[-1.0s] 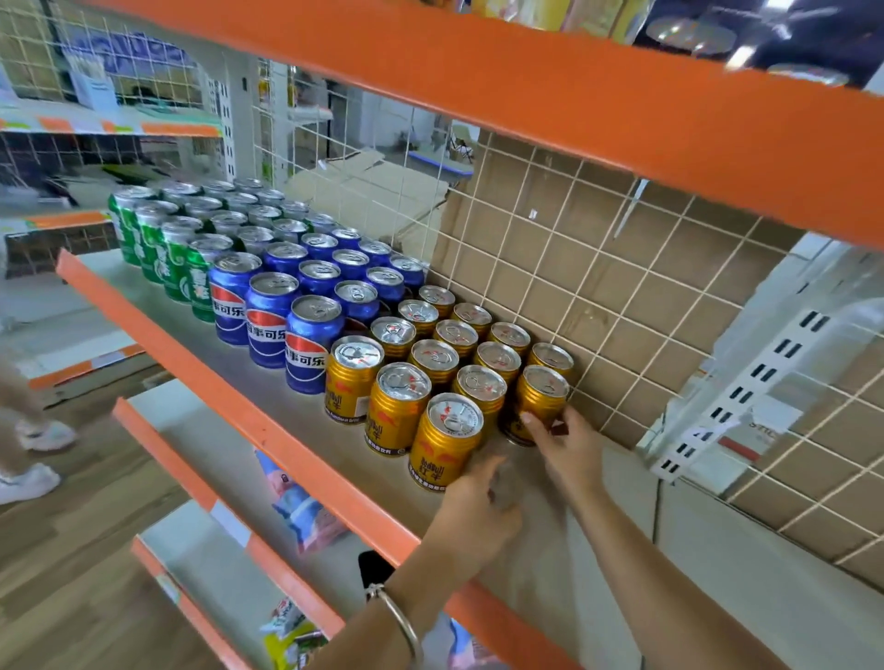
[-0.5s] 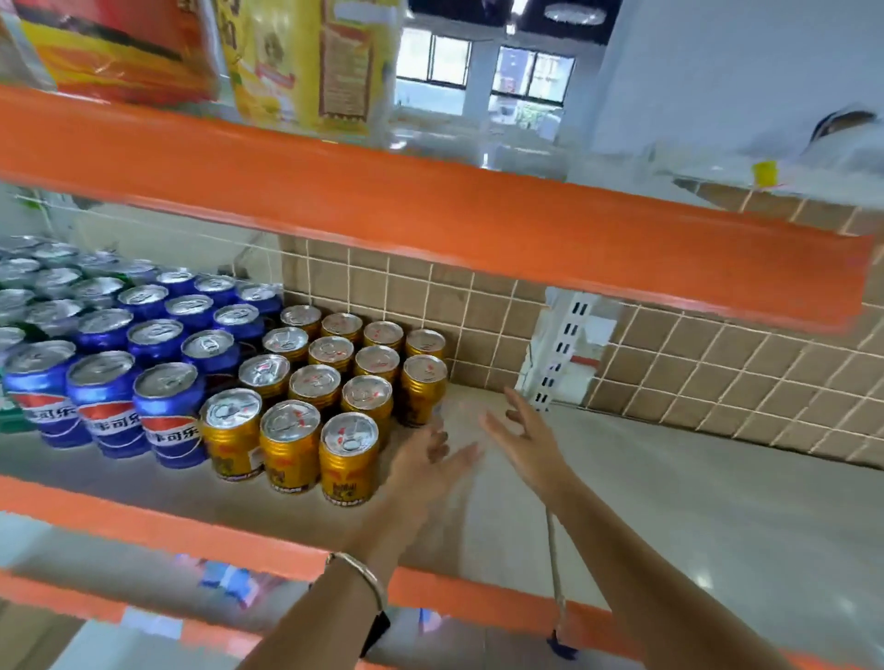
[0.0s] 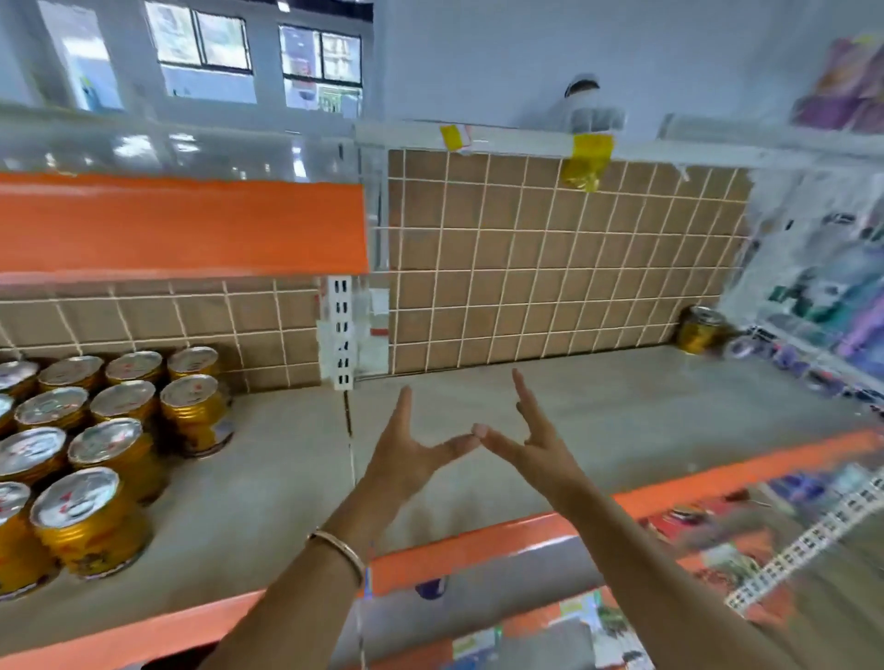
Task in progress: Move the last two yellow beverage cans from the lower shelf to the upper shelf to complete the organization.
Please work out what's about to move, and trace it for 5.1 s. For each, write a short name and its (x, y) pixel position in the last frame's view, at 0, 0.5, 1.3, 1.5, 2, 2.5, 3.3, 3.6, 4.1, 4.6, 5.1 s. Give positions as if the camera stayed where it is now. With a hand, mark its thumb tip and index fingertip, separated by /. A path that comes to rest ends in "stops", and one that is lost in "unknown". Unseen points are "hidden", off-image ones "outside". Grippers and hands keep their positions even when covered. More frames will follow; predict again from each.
yellow beverage can: (698, 330) (698, 330) (698, 330) (698, 330) (710, 325) (698, 330) (708, 376) (704, 376) (677, 375) (603, 433) (526, 532)
yellow beverage can: (732, 343) (732, 343) (732, 343) (732, 343) (734, 334) (733, 333) (754, 349) (757, 361) (722, 350) (651, 393) (572, 459)
left hand: (482, 437)/(412, 380) (735, 441)/(615, 380) (775, 362)/(696, 335) (769, 349)/(698, 327) (733, 333)/(715, 293) (729, 331)/(714, 308) (746, 377)/(712, 358) (752, 352)/(709, 367) (725, 355)/(690, 357) (668, 404)/(619, 407) (595, 513)/(550, 497)
right hand: (466, 428)/(512, 365) (709, 433)/(753, 379) (752, 372)/(789, 355) (755, 353)/(786, 338) (732, 342)/(751, 327) (733, 341)/(740, 330) (747, 363)/(751, 338) (758, 358)/(750, 342) (737, 340)/(705, 343) (676, 407)/(629, 376) (584, 422)/(533, 403)

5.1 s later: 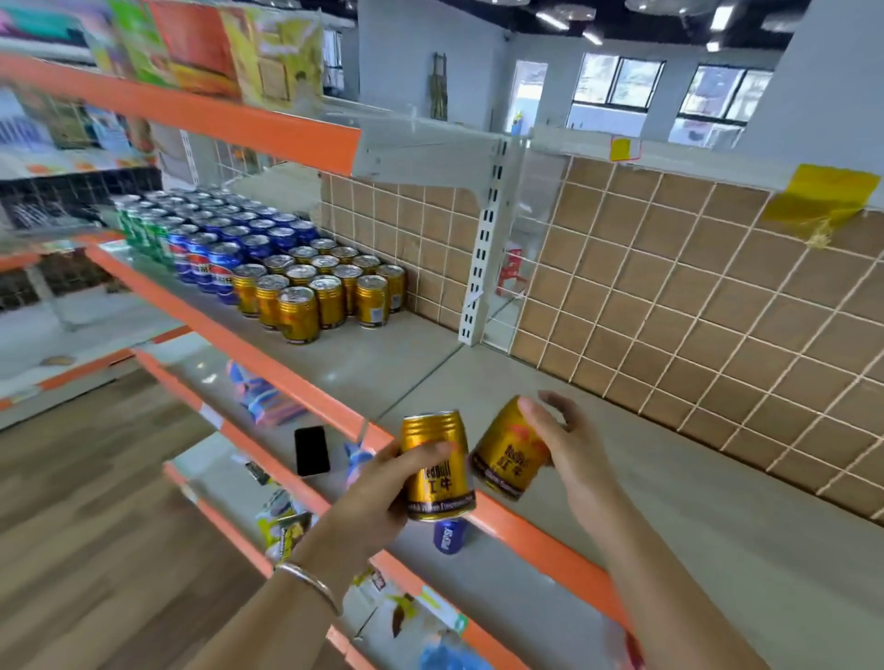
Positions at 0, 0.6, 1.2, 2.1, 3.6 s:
yellow beverage can: (437, 464) (364, 391) (326, 358) (307, 339) (325, 326)
yellow beverage can: (512, 448) (421, 387) (375, 331) (349, 308) (340, 300)
left hand: (455, 458)/(456, 442) (366, 371)/(394, 378) (342, 347)/(337, 339) (316, 350)/(316, 320) (304, 348)/(305, 337)
right hand: (518, 406)/(528, 394) (410, 393)/(415, 372) (367, 323)/(379, 321) (333, 324)/(365, 302) (307, 334)/(345, 324)

